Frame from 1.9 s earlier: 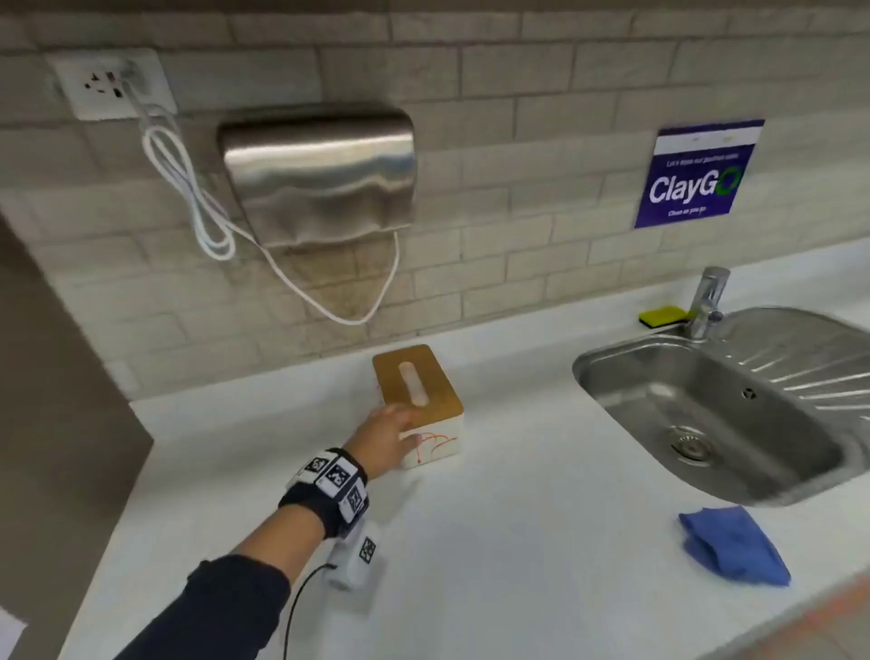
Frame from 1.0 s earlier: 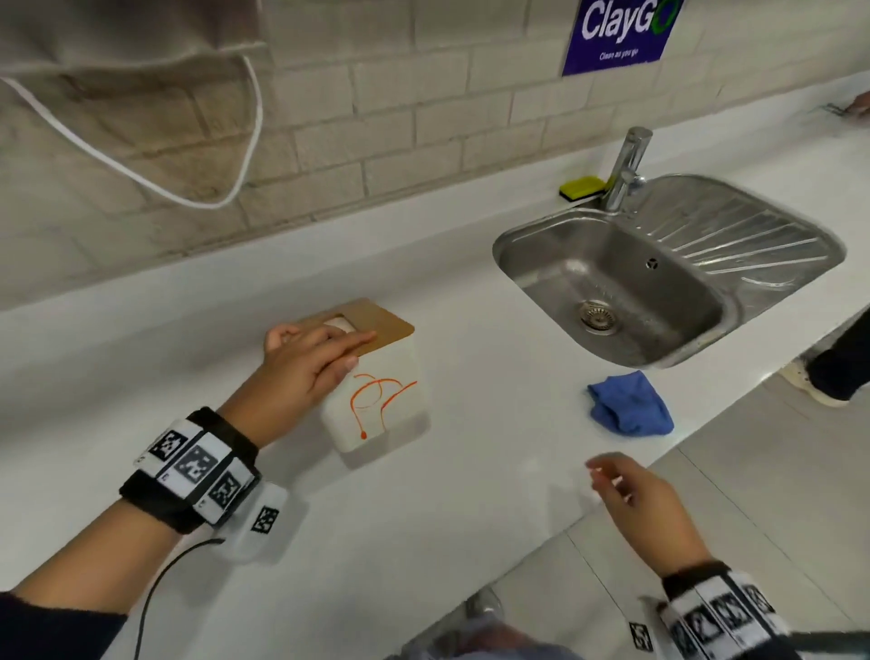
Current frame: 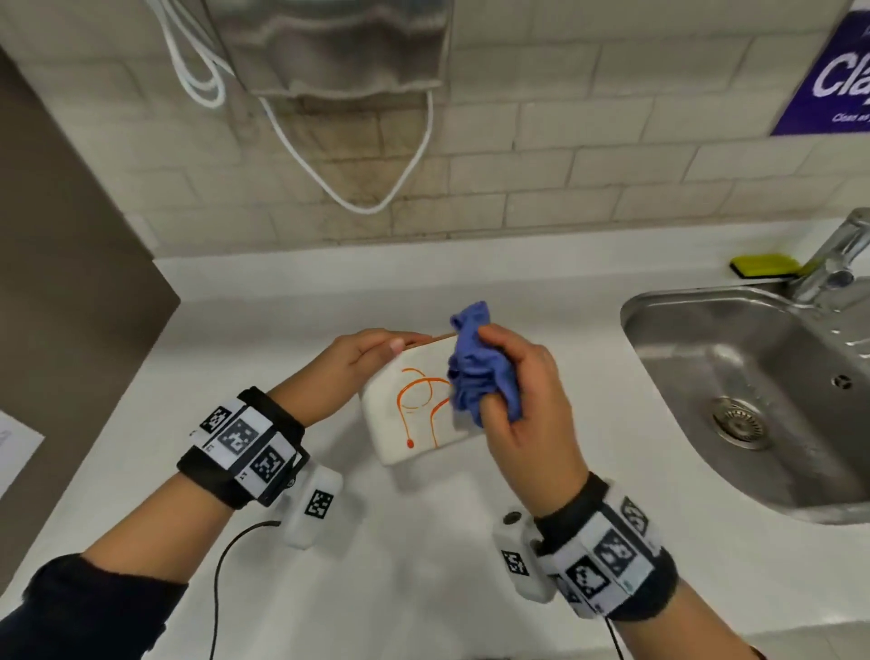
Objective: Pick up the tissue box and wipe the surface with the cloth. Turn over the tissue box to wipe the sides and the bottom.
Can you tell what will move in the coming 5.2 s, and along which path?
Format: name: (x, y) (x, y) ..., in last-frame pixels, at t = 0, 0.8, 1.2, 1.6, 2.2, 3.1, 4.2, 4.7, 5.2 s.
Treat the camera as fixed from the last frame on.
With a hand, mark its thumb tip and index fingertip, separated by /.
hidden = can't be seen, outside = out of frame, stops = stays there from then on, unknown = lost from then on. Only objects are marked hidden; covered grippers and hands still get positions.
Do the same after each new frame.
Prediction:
white tissue box with wooden lid: (419, 395) (403, 367) (418, 415) (410, 394) (396, 395) (334, 425) (366, 417) (364, 410) (363, 406)
blue cloth: (478, 365) (408, 408) (467, 406) (435, 473) (445, 468) (484, 484) (404, 510) (402, 499) (370, 487)
left hand: (406, 338)/(433, 340) (394, 317)/(422, 322) (415, 364)/(448, 355) (431, 388)/(447, 363) (399, 380)/(418, 353) (351, 484)/(348, 438) (304, 434)/(325, 402) (314, 440)/(337, 404) (312, 430)/(331, 397)
right hand: (490, 386)/(473, 330) (387, 443)/(381, 430) (466, 422)/(452, 416) (430, 474)/(421, 477) (444, 456)/(446, 468) (499, 444)/(483, 449) (413, 515)/(406, 522) (404, 469)/(412, 476) (360, 491)/(372, 477)

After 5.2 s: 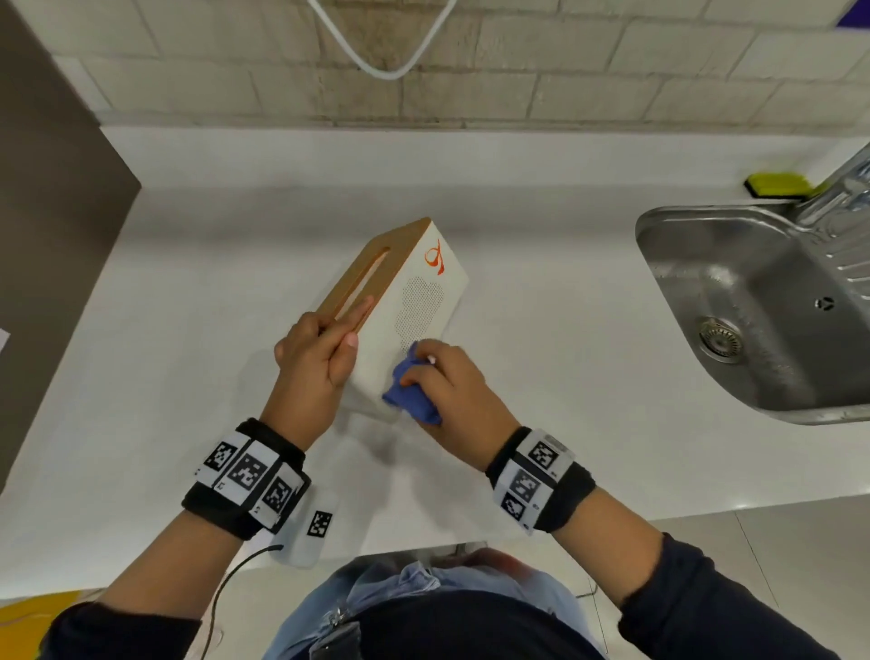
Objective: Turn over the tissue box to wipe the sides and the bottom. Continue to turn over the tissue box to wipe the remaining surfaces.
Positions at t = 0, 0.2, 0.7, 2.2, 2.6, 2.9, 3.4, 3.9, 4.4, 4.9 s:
white tissue box with wooden lid: (398, 308) (392, 311) (384, 343) (384, 352) (370, 346) (362, 345) (375, 346) (381, 333) (372, 326) (348, 326)
blue cloth: (412, 389) (418, 420) (513, 337) (541, 392) (455, 281) (444, 284) (527, 358) (504, 330) (433, 379) (531, 371)
left hand: (344, 331)/(361, 297) (332, 330)/(351, 297) (317, 356)/(344, 327) (317, 375)/(340, 331) (308, 366)/(333, 329) (295, 357)/(321, 322) (324, 393)/(355, 364) (314, 335)/(344, 306) (304, 317)/(328, 287) (342, 368)/(349, 330)
right hand: (398, 394)/(407, 380) (445, 459)/(410, 424) (524, 302)/(515, 277) (548, 376)/(526, 328) (437, 314)/(446, 287) (442, 322)/(427, 286) (535, 341)/(528, 317) (498, 332)/(499, 308) (438, 364)/(424, 375) (568, 332)/(550, 322)

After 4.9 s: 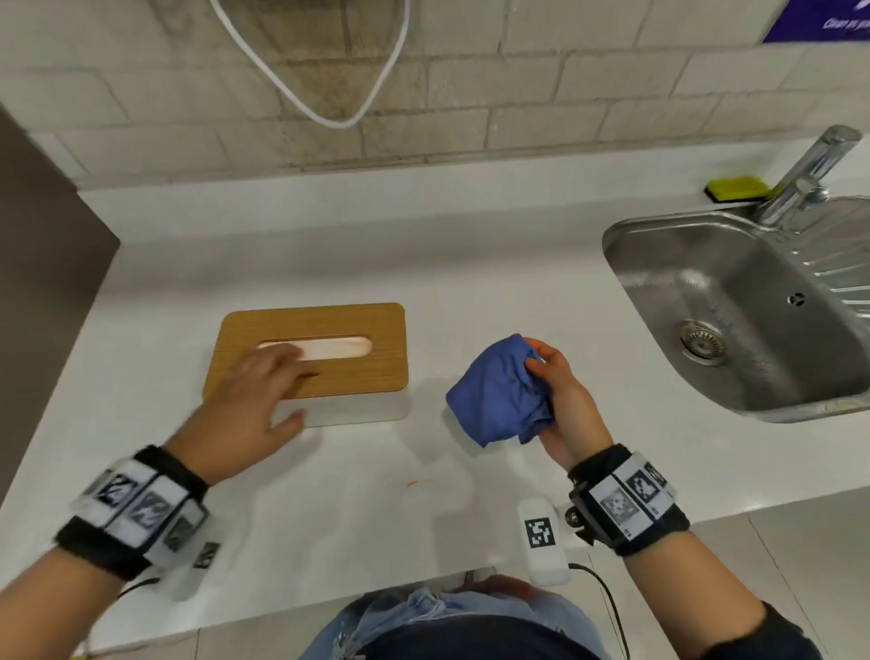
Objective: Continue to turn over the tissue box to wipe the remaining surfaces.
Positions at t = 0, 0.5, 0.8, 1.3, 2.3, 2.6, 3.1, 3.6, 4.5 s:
white tissue box with wooden lid: (315, 365) (358, 343) (343, 330) (316, 338) (322, 332) (333, 359) (275, 351) (300, 361) (305, 383)
blue cloth: (499, 393) (497, 339) (403, 292) (358, 333) (365, 370) (494, 361) (490, 386) (446, 390) (377, 319)
left hand: (310, 408)/(317, 368) (362, 349)/(355, 294) (305, 334)/(309, 286) (303, 329)/(313, 288) (298, 331)/(311, 293) (352, 374)/(362, 319) (317, 416)/(295, 362) (278, 400)/(261, 346) (294, 432)/(298, 373)
right hand: (530, 352)/(513, 343) (484, 336)/(498, 299) (393, 297)/(389, 265) (375, 338)/(335, 324) (359, 373)/(358, 362) (483, 338)/(488, 351) (486, 357)/(483, 369) (441, 353)/(438, 366) (370, 295)/(366, 291)

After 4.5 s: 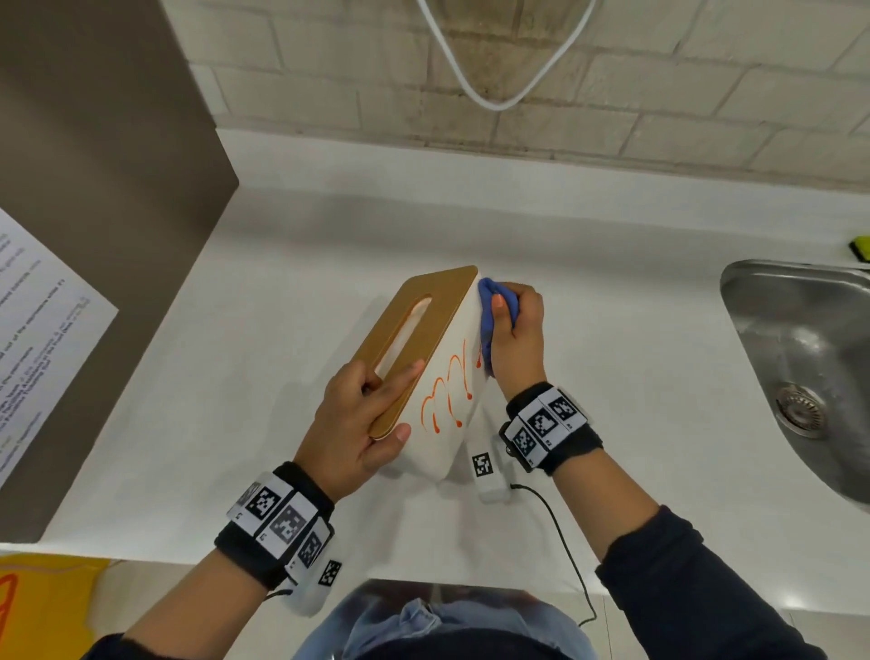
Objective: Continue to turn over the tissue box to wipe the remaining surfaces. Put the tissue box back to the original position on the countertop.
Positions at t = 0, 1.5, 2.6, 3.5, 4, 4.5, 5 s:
white tissue box with wooden lid: (426, 367) (431, 357) (429, 348) (419, 336) (420, 346) (411, 332) (367, 349)
blue cloth: (493, 316) (551, 436) (552, 403) (430, 355) (466, 344) (419, 386) (549, 431)
left hand: (409, 414)/(417, 355) (409, 397)/(420, 348) (389, 383)/(400, 331) (384, 377)/(388, 325) (395, 386)/(401, 334) (374, 374)/(381, 324) (298, 395)/(333, 369)
right hand: (492, 290)/(489, 284) (558, 413)/(545, 397) (565, 372)/(563, 340) (416, 386)/(434, 324) (456, 368)/(462, 318) (435, 399)/(405, 379) (550, 419)/(548, 426)

